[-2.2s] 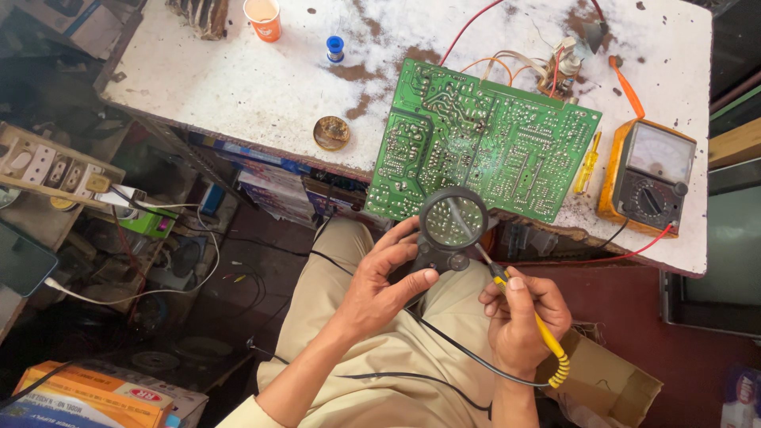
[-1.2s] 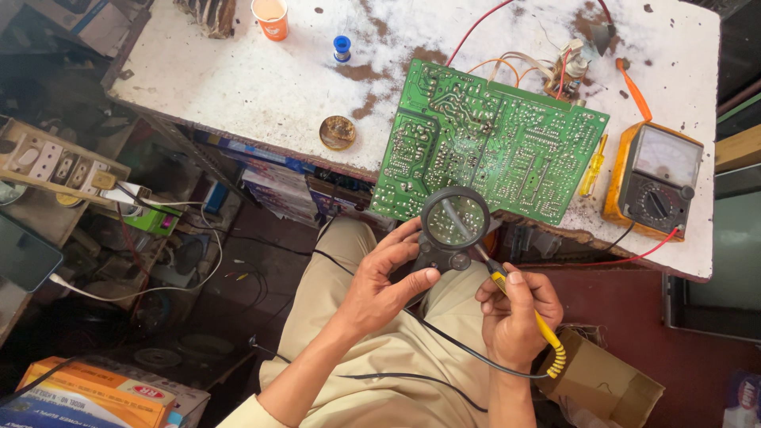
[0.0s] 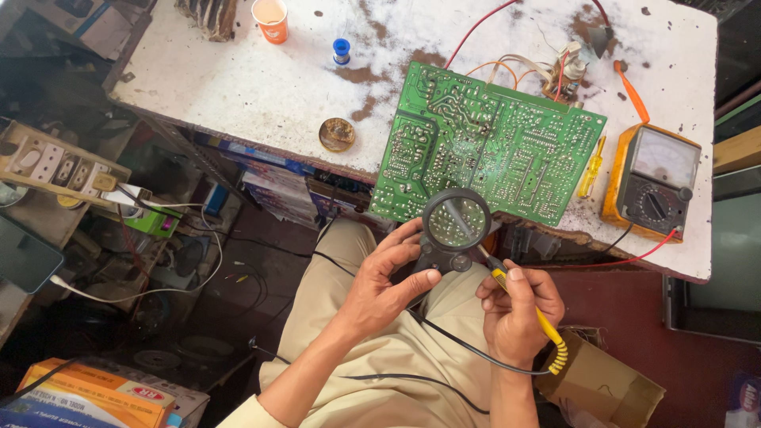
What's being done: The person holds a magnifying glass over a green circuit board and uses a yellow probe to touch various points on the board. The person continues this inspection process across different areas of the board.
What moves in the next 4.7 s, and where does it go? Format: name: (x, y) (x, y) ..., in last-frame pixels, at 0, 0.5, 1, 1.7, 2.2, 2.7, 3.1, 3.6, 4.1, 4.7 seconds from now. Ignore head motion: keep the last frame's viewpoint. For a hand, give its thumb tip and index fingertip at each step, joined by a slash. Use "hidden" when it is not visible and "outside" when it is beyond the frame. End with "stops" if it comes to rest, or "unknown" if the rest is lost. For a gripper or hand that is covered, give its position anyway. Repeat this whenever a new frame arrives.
black magnifying glass: (454, 229) (455, 229) (457, 230) (463, 232) (463, 231) (463, 230) (463, 231) (463, 232) (464, 232) (468, 237)
yellow-handled probe (soldering iron): (516, 292) (516, 292) (531, 303) (526, 300) (527, 299) (529, 300) (529, 301) (525, 302) (528, 305) (533, 311)
left hand: (437, 278)/(437, 256) (437, 277)/(438, 256) (440, 279)/(441, 258) (444, 281)/(444, 259) (444, 279)/(443, 260) (445, 279)/(443, 259) (444, 280)/(443, 261) (444, 281)/(445, 261) (444, 281)/(445, 260) (450, 288)/(450, 268)
right hand: (516, 273)/(508, 269) (517, 272)/(508, 269) (535, 283)/(527, 279) (530, 282)/(520, 278) (530, 280)/(521, 277) (531, 278)/(522, 275) (534, 282)/(525, 279) (527, 284)/(519, 282) (531, 287)/(523, 285) (537, 292)/(531, 289)

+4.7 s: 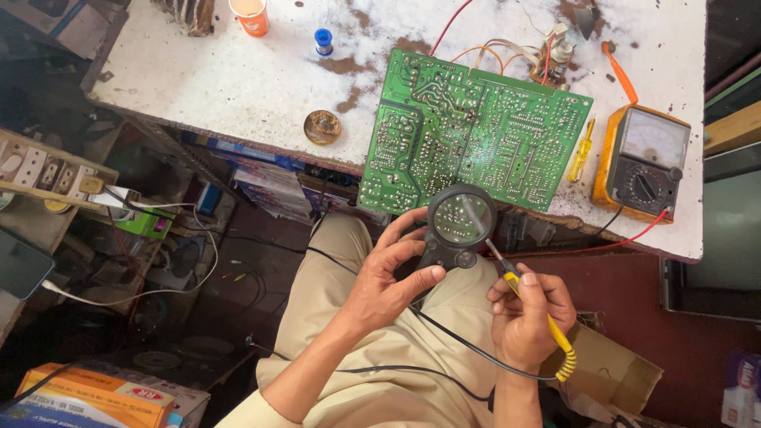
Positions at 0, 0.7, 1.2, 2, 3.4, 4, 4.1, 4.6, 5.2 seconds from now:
black magnifying glass: (459, 226) (463, 236) (447, 233) (444, 227) (444, 227) (443, 227) (444, 227) (443, 225) (441, 220)
yellow-handled probe (soldering iron): (527, 297) (535, 311) (525, 311) (508, 295) (505, 294) (501, 295) (502, 295) (507, 296) (506, 287)
left hand: (442, 277)/(442, 258) (443, 284)/(440, 267) (430, 282)/(432, 263) (429, 277)/(429, 254) (426, 276)/(429, 252) (427, 276)/(430, 252) (427, 275)/(430, 251) (428, 274)/(428, 255) (426, 269)/(425, 249)
right hand: (531, 279)/(525, 276) (541, 292)/(533, 287) (529, 293)/(522, 288) (508, 278)/(501, 276) (509, 276)/(500, 278) (505, 279)/(498, 278) (505, 279)/(499, 279) (511, 279)/(503, 277) (508, 269)/(500, 267)

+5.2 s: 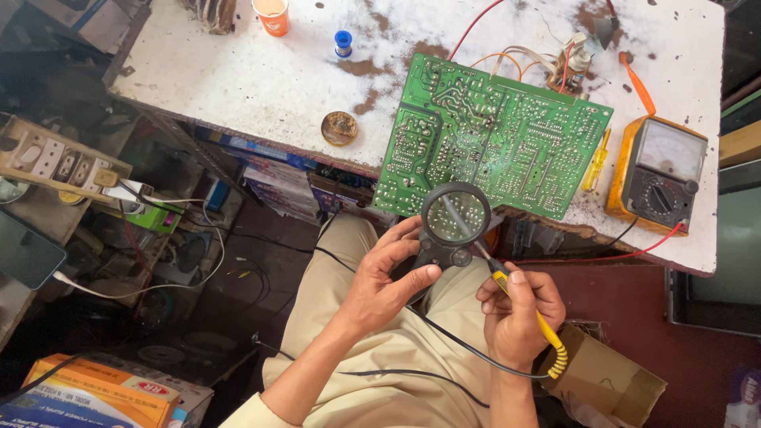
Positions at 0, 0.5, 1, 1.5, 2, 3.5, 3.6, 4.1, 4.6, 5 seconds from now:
yellow-handled probe (soldering iron): (516, 294) (494, 299) (487, 300) (500, 301) (514, 305) (517, 287) (514, 284) (505, 276) stops
left hand: (437, 273)/(436, 253) (436, 273)/(436, 252) (434, 273)/(436, 251) (434, 274)/(437, 248) (440, 278)/(442, 257) (428, 260)/(429, 241) stops
right hand: (518, 276)/(510, 274) (486, 286)/(492, 276) (477, 285)/(486, 273) (490, 288)/(497, 277) (509, 292)/(510, 283) (519, 270)/(511, 267) (515, 268)/(507, 264) (504, 257)/(496, 254) stops

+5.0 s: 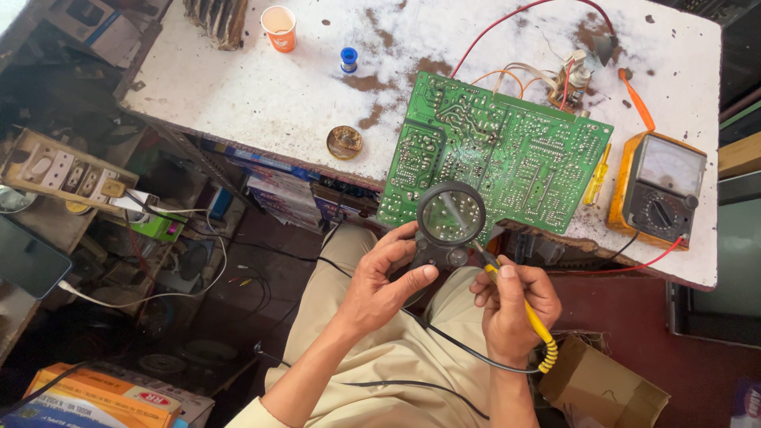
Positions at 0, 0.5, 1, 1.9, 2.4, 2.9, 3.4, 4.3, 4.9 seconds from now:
right hand: (508, 269)/(502, 266) (509, 272)/(502, 269) (508, 271)/(503, 269) (511, 271)/(506, 268) (508, 271)/(503, 267) (511, 271)/(506, 269) (500, 276)/(501, 267) (513, 280)/(510, 272) (520, 278)/(517, 271)

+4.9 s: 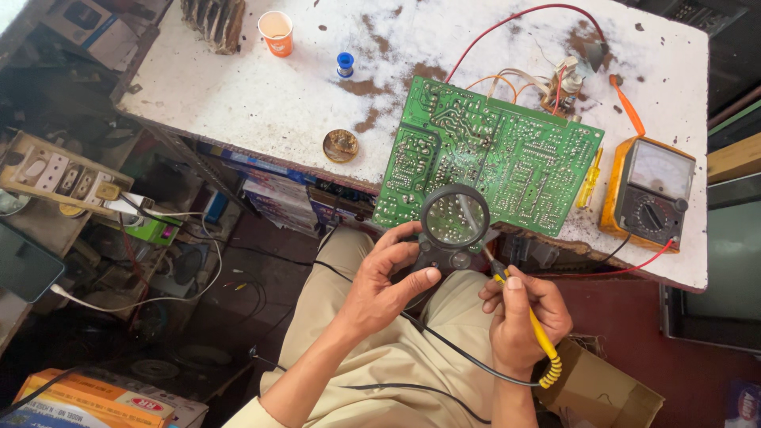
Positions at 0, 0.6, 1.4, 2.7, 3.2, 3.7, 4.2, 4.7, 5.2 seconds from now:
yellow-handled probe (soldering iron): (516, 297) (506, 287) (504, 282) stops
right hand: (515, 281)/(511, 274) (506, 270)/(502, 264) (502, 266)/(498, 261) (506, 268)/(503, 263) (504, 264)/(499, 258) stops

